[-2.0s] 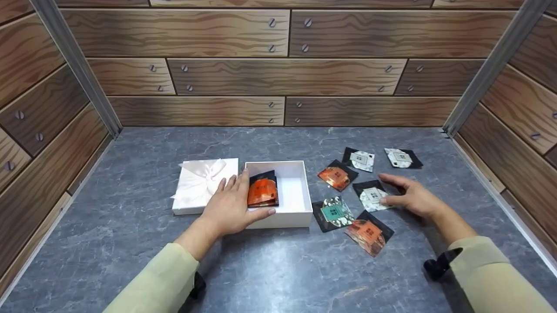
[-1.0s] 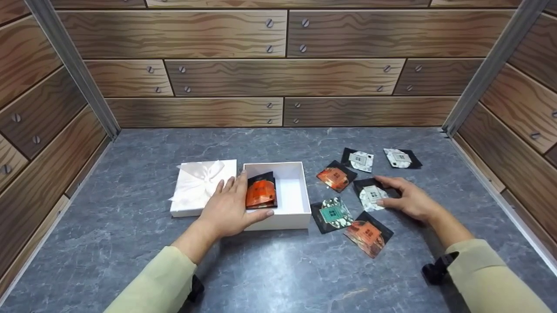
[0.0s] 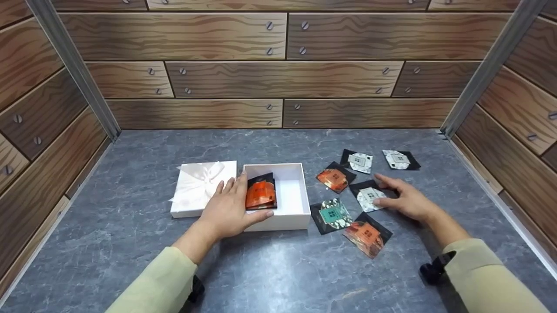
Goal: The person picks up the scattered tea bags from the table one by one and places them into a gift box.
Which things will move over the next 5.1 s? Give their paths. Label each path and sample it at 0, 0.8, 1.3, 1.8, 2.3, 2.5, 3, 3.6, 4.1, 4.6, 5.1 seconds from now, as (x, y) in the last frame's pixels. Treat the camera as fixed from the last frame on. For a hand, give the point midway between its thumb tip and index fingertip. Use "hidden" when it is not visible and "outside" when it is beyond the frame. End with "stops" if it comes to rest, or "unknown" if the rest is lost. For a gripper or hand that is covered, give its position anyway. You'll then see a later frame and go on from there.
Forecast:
white and black tea bag: (368, 196) (369, 195) (369, 195) (377, 194) (366, 182) (347, 173) (298, 165) (268, 180) (262, 182) (259, 188) (259, 189)
right hand: (380, 191) (377, 194) (381, 193) (387, 185) (379, 178) (365, 171) (319, 167) (286, 180) (277, 185) (275, 190) (275, 191)

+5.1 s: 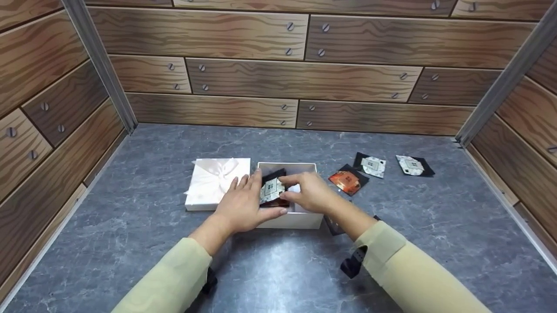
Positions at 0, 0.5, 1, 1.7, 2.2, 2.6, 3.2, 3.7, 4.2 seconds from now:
orange and black tea bag: (378, 238) (378, 238) (378, 238) (378, 238) (377, 238) (380, 227) stops
right hand: (288, 190) (320, 168) (384, 174) (392, 219) (388, 228) (390, 220) stops

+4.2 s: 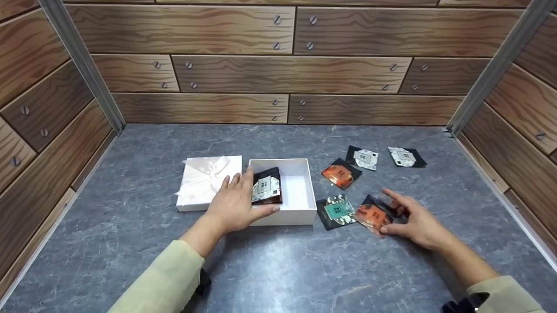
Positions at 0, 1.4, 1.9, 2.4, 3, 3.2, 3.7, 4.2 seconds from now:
orange and black tea bag: (374, 216) (374, 208) (363, 195) (333, 174) (292, 169) (282, 172) (269, 179) (267, 181)
right hand: (386, 211) (390, 200) (376, 189) (350, 172) (309, 167) (298, 170) (286, 174) (280, 177)

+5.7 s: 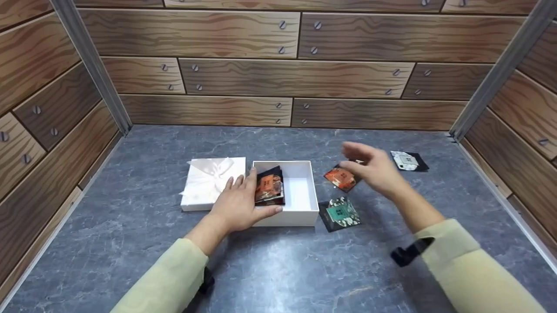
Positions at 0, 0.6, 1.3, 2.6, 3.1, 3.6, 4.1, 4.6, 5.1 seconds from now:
green and black tea bag: (339, 213) (339, 213) (339, 213) (339, 212) (341, 219) (353, 214) (353, 212) (346, 188) (323, 167)
right hand: (347, 159) (357, 195) (345, 206) (342, 209) (352, 210) (358, 205) (364, 208) (361, 191) (337, 171)

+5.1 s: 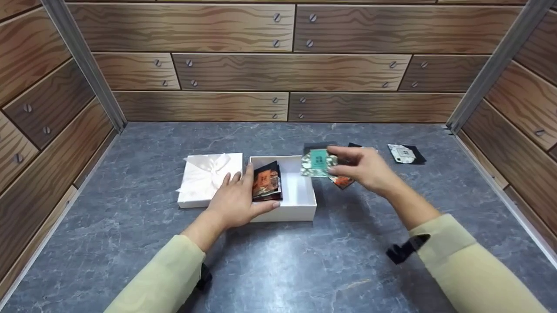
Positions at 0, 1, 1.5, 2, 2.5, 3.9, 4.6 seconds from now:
green and black tea bag: (319, 161) (269, 173) (266, 177) stops
right hand: (334, 165) (283, 173) (277, 176) (278, 175) (310, 152) (356, 172) (354, 174)

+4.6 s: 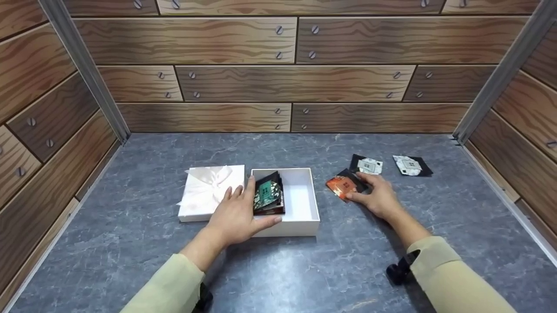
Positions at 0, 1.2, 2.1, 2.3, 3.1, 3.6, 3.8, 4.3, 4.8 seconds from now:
red-orange and black tea bag: (346, 184) (347, 184) (350, 183) (350, 183) (353, 181) (357, 175) (356, 167) (335, 150) (300, 162)
right hand: (358, 187) (357, 186) (359, 185) (360, 185) (364, 181) (370, 175) (370, 168) (351, 153) (315, 162)

